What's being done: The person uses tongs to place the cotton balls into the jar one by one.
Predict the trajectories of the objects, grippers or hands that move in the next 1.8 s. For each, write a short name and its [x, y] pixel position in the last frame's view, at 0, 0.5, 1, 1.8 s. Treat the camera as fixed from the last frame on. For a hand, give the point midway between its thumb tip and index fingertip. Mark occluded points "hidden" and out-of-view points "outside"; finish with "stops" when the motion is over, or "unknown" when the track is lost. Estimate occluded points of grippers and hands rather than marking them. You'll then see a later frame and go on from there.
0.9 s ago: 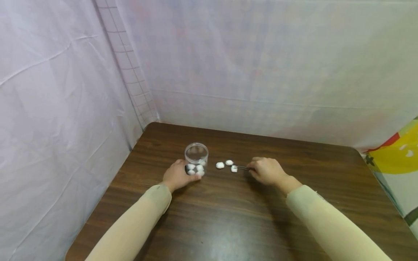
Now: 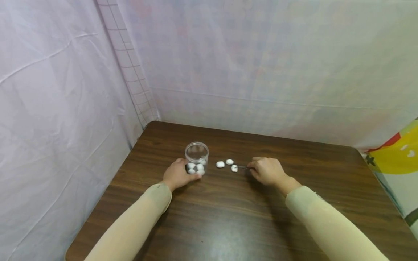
metal tongs: [242, 167] [247, 167] [246, 162] [223, 143]
white cotton ball: [234, 168] [238, 168] [237, 163] [213, 145]
right hand: [254, 168] [258, 168] [257, 163] [236, 144]

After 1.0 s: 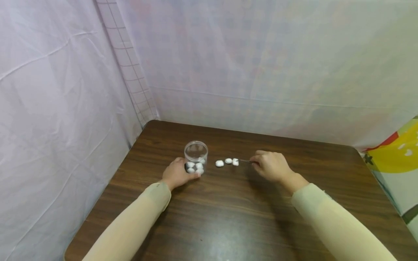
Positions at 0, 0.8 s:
metal tongs: [245, 161] [222, 142]
white cotton ball: [236, 162] [213, 144]
right hand: [256, 162] [235, 143]

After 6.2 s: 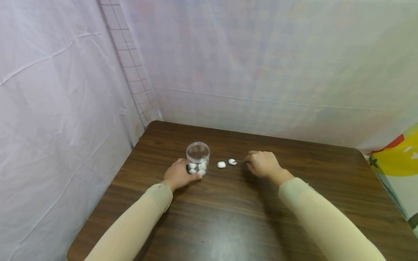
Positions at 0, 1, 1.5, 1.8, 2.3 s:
metal tongs: [242, 161] [239, 156] [224, 146] [215, 146] [209, 148]
white cotton ball: [233, 162] [229, 156] [214, 146] [204, 147] [199, 149]
right hand: [252, 162] [250, 157] [236, 147] [227, 146] [222, 148]

